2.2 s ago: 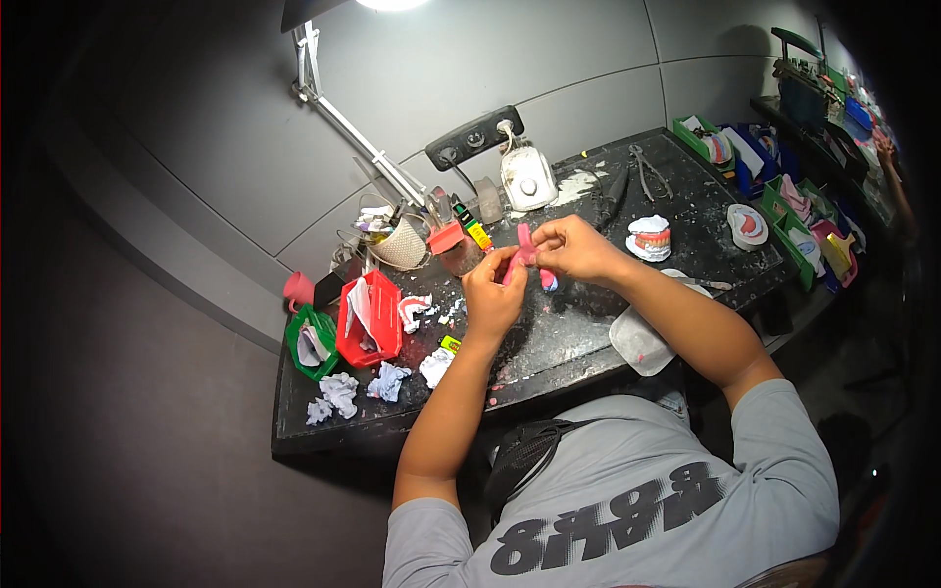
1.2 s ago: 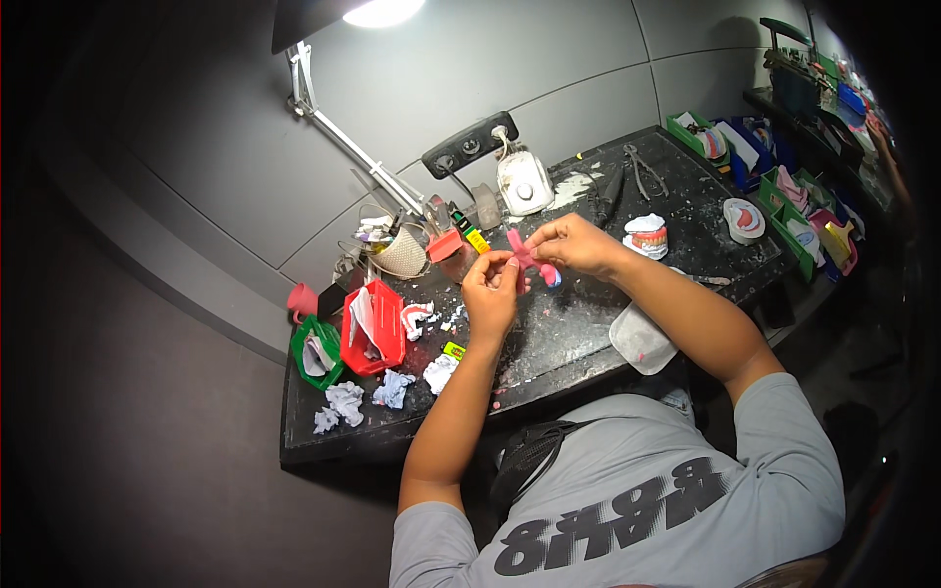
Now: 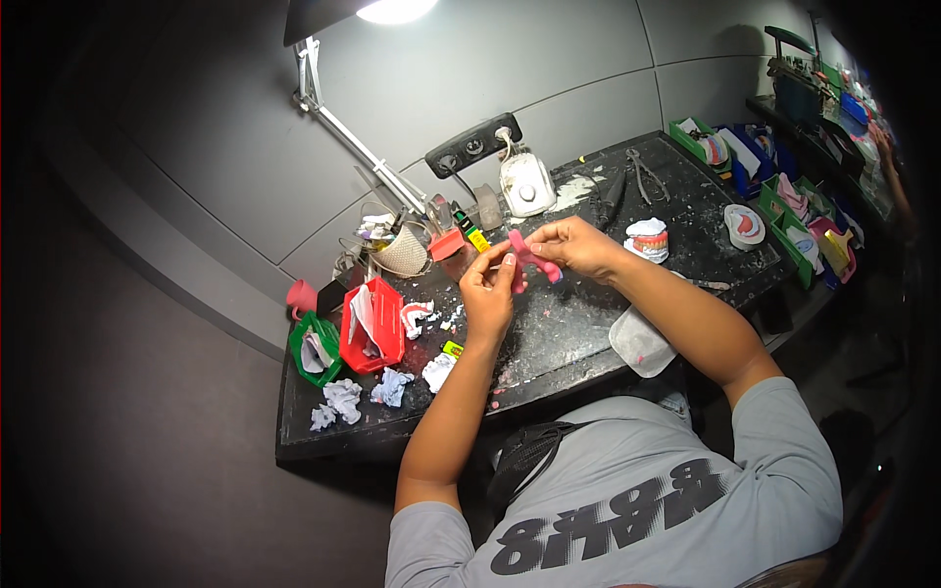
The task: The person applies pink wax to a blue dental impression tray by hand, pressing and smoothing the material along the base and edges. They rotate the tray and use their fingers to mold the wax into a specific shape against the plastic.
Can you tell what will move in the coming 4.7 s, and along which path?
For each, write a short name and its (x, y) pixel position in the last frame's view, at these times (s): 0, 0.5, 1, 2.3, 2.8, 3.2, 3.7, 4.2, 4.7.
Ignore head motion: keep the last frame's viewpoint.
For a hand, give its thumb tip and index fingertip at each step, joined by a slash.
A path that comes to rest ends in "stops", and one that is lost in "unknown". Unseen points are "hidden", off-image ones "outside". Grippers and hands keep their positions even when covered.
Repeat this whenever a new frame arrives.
pink wax-covered blue dental impression tray: (526, 259) (526, 268) (523, 271) (523, 266) (523, 266) (520, 260) (523, 260) (515, 255) (511, 248)
right hand: (530, 248)/(525, 256) (527, 259)/(522, 266) (525, 262)/(522, 268) (529, 258)/(524, 260) (528, 257)/(525, 261) (529, 253)/(524, 254) (532, 254)/(520, 250) (533, 247)/(520, 226) (530, 251)/(530, 265)

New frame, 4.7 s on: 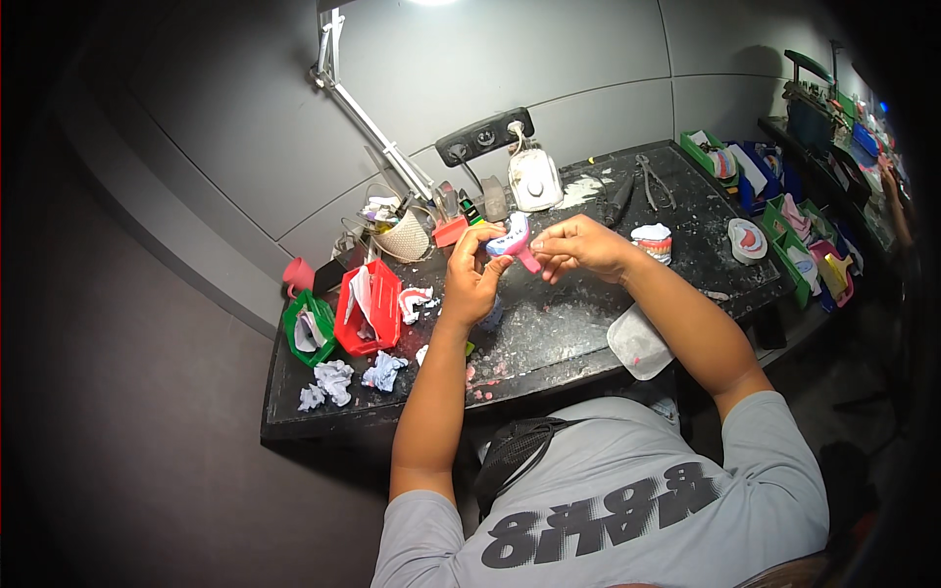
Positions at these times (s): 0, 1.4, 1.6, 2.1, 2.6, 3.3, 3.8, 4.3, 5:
right hand: (534, 245)/(533, 259) (534, 252)/(537, 267) (535, 250)/(537, 265) (529, 255)/(532, 256) (525, 260)/(533, 261) (526, 260)/(533, 260) (529, 263)/(533, 259) (527, 256)/(528, 244) (526, 254)/(526, 235)

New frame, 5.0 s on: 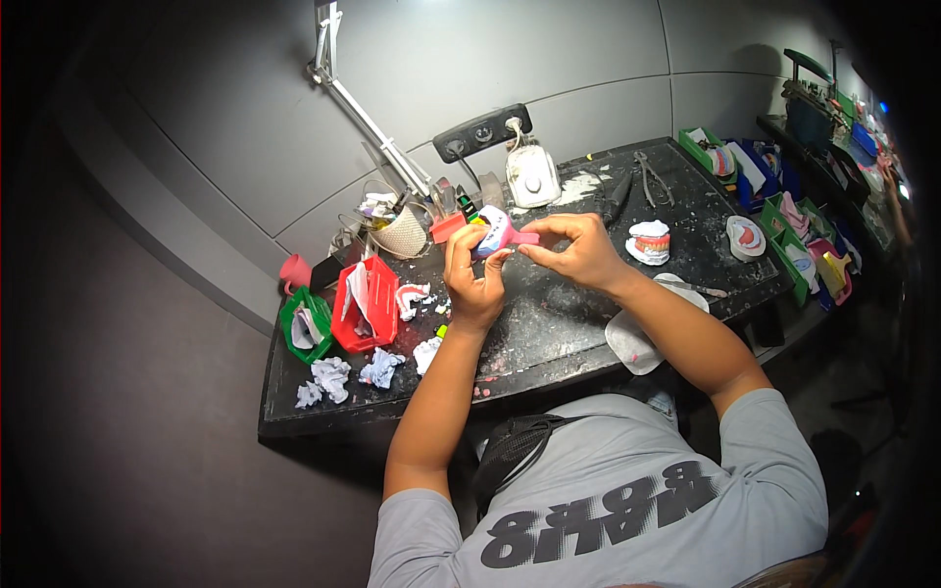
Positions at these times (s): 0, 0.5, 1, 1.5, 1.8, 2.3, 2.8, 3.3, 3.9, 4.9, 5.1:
pink wax-covered blue dental impression tray: (498, 232) (502, 233) (501, 234) (495, 231) (495, 230) (494, 230) (497, 234) (502, 236) (509, 242) (440, 247) (425, 248)
left hand: (508, 246)/(486, 232) (512, 248)/(490, 231) (513, 247)/(491, 231) (505, 242)/(484, 229) (502, 241)/(482, 229) (504, 242)/(484, 228) (500, 241)/(485, 230) (506, 241)/(493, 233) (478, 230)/(506, 241) (427, 223)/(443, 213) (414, 226)/(429, 206)
right hand: (524, 250)/(525, 231) (525, 252)/(527, 235) (527, 255)/(528, 236) (530, 249)/(534, 229) (533, 244)/(535, 231) (533, 244)/(535, 230) (529, 253)/(533, 237) (526, 248)/(531, 238) (552, 281)/(540, 242) (803, 371)/(806, 346) (758, 378)/(761, 376)

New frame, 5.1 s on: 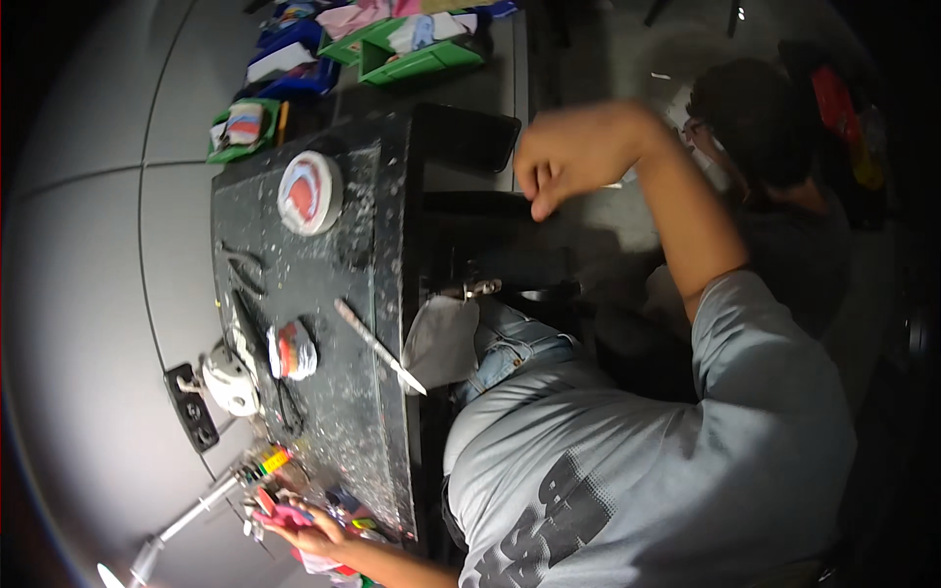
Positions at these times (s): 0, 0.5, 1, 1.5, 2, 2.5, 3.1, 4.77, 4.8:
pink wax-covered blue dental impression tray: (288, 517) (307, 539) (335, 566) outside outside (417, 569) (390, 557) (465, 342) (464, 336)
left hand: (271, 528)/(255, 503) (290, 544)/(274, 524) (321, 572)/(323, 552) outside outside/(471, 587) (387, 582)/(403, 562) (356, 562)/(386, 546) (404, 360)/(461, 312) (404, 358)/(459, 307)
right hand: (543, 215)/(546, 194) (586, 267)/(595, 256) (600, 246)/(599, 241) (589, 266)/(590, 262) (588, 271)/(585, 261) (569, 318)/(560, 282) (560, 372)/(570, 345) (532, 410)/(500, 315) (530, 404)/(500, 312)

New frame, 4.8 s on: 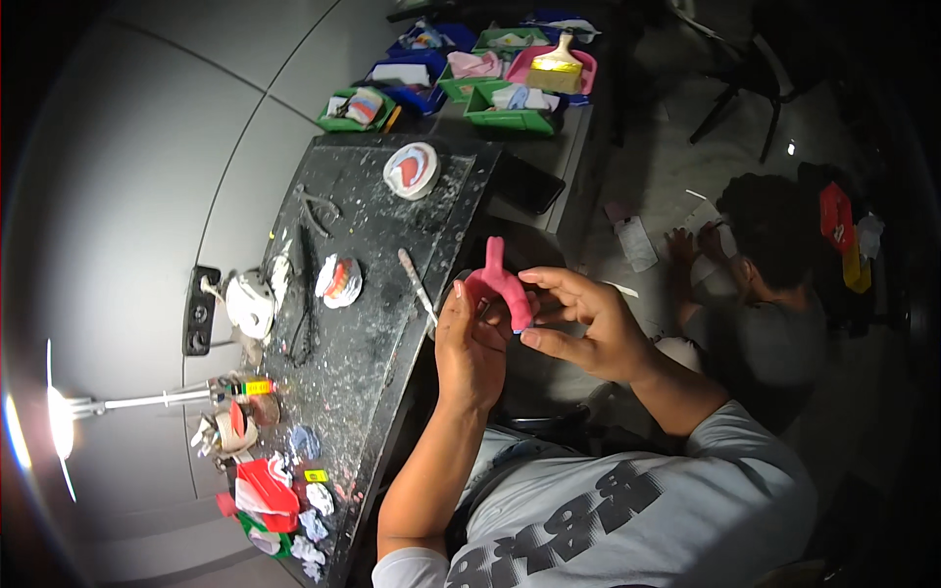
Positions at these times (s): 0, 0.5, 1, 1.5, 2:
pink wax-covered blue dental impression tray: (497, 282) (530, 256) (532, 251) (465, 427) (392, 531)
left hand: (449, 285)/(497, 269) (471, 265)/(521, 249) (477, 261)/(536, 246) (409, 425)/(459, 412) (358, 525)/(392, 525)
right hand: (531, 341)/(526, 275) (548, 305)/(563, 250) (556, 309)/(576, 238) (533, 415)/(547, 397) (542, 406)/(575, 399)

